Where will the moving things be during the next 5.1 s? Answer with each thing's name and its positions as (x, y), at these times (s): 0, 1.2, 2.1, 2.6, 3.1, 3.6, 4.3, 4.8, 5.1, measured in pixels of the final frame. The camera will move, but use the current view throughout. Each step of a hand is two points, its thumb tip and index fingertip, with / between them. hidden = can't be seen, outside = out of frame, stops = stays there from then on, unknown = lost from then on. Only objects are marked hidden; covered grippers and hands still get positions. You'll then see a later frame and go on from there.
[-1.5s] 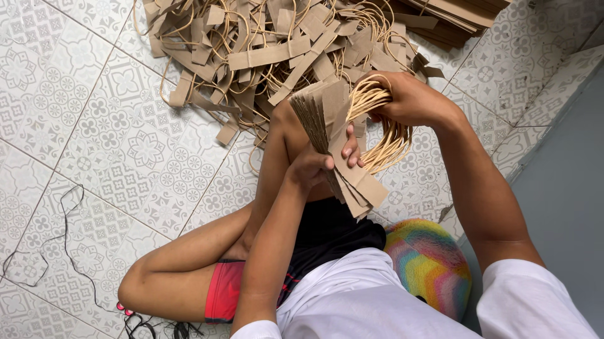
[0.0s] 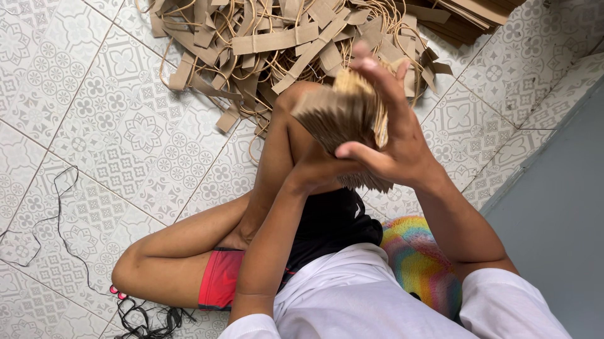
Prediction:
stacked bundle of paper bag handles: (347, 127) (329, 90) (346, 53) (344, 57) (316, 71) (278, 141) (223, 245) (239, 212) (231, 223)
small bunch of twine handles with brown strips: hidden hidden hidden (412, 62) (427, 6) (351, 133) (244, 224) (246, 207) (245, 204)
left hand: (363, 162)/(362, 127) (327, 110)/(322, 89) (336, 68)/(340, 49) (336, 75)/(339, 57) (305, 84)/(311, 68) (283, 157)/(295, 133) (231, 258)/(235, 218) (246, 216)/(250, 194) (239, 223)/(243, 200)
right hand: (335, 149)/(370, 65) (384, 180)/(355, 139) (389, 48)/(395, 55) (389, 37)/(392, 55) (452, 10)/(440, 23) (483, 99)/(450, 116) (264, 216)/(230, 226) (237, 214)/(237, 182) (237, 220)/(242, 178)

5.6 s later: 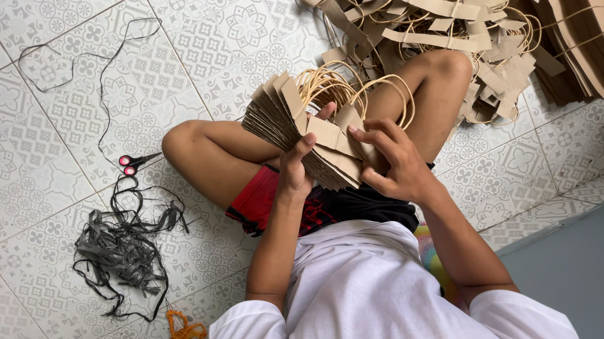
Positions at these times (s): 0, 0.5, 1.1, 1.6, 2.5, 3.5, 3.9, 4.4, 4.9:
stacked bundle of paper bag handles: (307, 127) (296, 130) (301, 136) (302, 134) (303, 134) (304, 132) (329, 147) (341, 158) (295, 121)
small bunch of twine handles with brown strips: (366, 122) (352, 122) (365, 94) (324, 115) (321, 130) hidden hidden hidden hidden
left hand: (316, 137)/(309, 114) (308, 141)/(299, 129) (315, 145)/(307, 130) (323, 152)/(313, 124) (313, 146)/(306, 127) (326, 155)/(315, 124) (347, 166)/(339, 135) (368, 183)/(360, 159) (288, 130)/(291, 108)
right hand: (365, 165)/(352, 133) (343, 159)/(333, 127) (373, 129)/(365, 98) (318, 158)/(310, 133) (328, 170)/(305, 150) (321, 162)/(309, 141) (313, 151)/(326, 85) (313, 140)/(302, 114) (326, 195)/(322, 157)

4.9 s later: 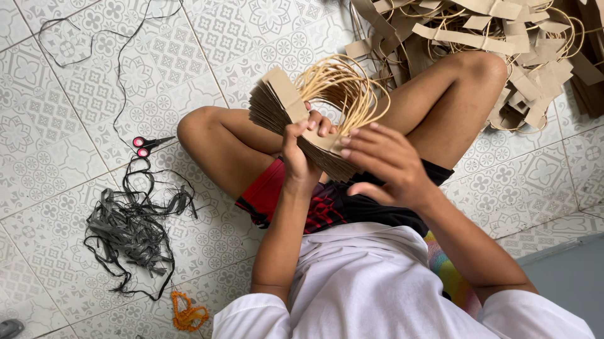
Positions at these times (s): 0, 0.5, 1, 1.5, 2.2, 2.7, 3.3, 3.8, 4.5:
stacked bundle of paper bag handles: (313, 115) (334, 116) (328, 113) (315, 97) (380, 65) (360, 43) (359, 35) (364, 45) (327, 87)
twine handle with brown paper strip: (481, 6) (481, 6) (481, 6) (481, 6) (481, 6) (481, 6) (453, 17) outside (348, 115)
left hand: (305, 123)/(311, 101) (312, 118)/(326, 107) (318, 120)/(323, 120) (292, 108)/(295, 99) (341, 73)/(346, 71) (345, 37)/(343, 36) (349, 26)/(347, 29) (357, 40)/(353, 42) (337, 104)/(324, 75)
right hand: (343, 195)/(341, 155) (375, 201)/(356, 156) (389, 206)/(360, 159) (336, 161)/(334, 156) (411, 129)/(396, 125) (455, 61)/(462, 42) outside outside (422, 69)/(424, 47)

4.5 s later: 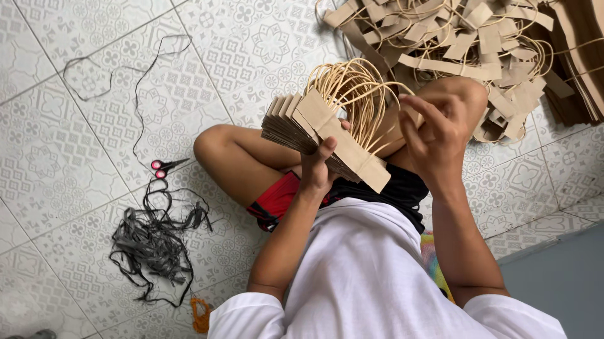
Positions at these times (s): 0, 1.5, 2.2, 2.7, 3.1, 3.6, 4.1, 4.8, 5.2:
stacked bundle of paper bag handles: (328, 124) (326, 142) (331, 138) (308, 98) (305, 100) (338, 146) (348, 138) (344, 118) (348, 117)
twine handle with brown paper strip: (347, 146) (317, 159) hidden hidden hidden hidden hidden hidden hidden
left hand: (337, 140)/(326, 112) (302, 156)/(322, 137) (320, 158)/(329, 136) (283, 124)/(293, 100) (299, 130)/(303, 104) (330, 175)/(340, 157) (343, 167)/(345, 157) (363, 155)/(362, 131) (364, 164)/(365, 133)
right hand: (407, 112)/(407, 97) (362, 122)/(364, 105) (377, 90)/(374, 68) (336, 155)/(330, 138) (333, 182)/(331, 150) (380, 128)/(356, 111) (380, 122)/(362, 105) (350, 106)/(338, 71) (330, 116)/(327, 80)

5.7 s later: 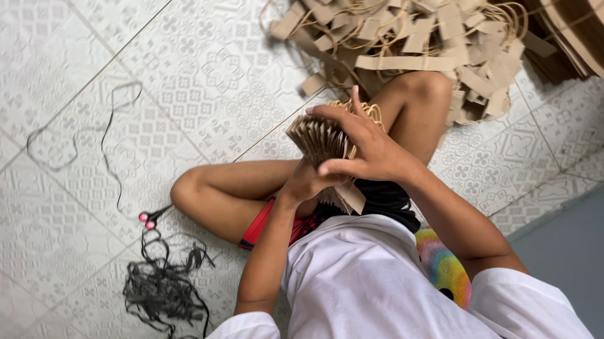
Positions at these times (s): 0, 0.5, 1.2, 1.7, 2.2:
stacked bundle of paper bag handles: (332, 146) (391, 120) (380, 110) (372, 119) (366, 126)
pair of twine handles with brown strips: hidden hidden (495, 54) (557, 43) (536, 140)
left hand: (348, 174)/(346, 162) (386, 144)/(381, 137) (371, 132)/(373, 114) (359, 144)/(365, 120) (362, 151)/(359, 127)
right hand: (317, 174)/(310, 110) (494, 40)/(498, 31) (496, 28)/(506, 28) outside outside

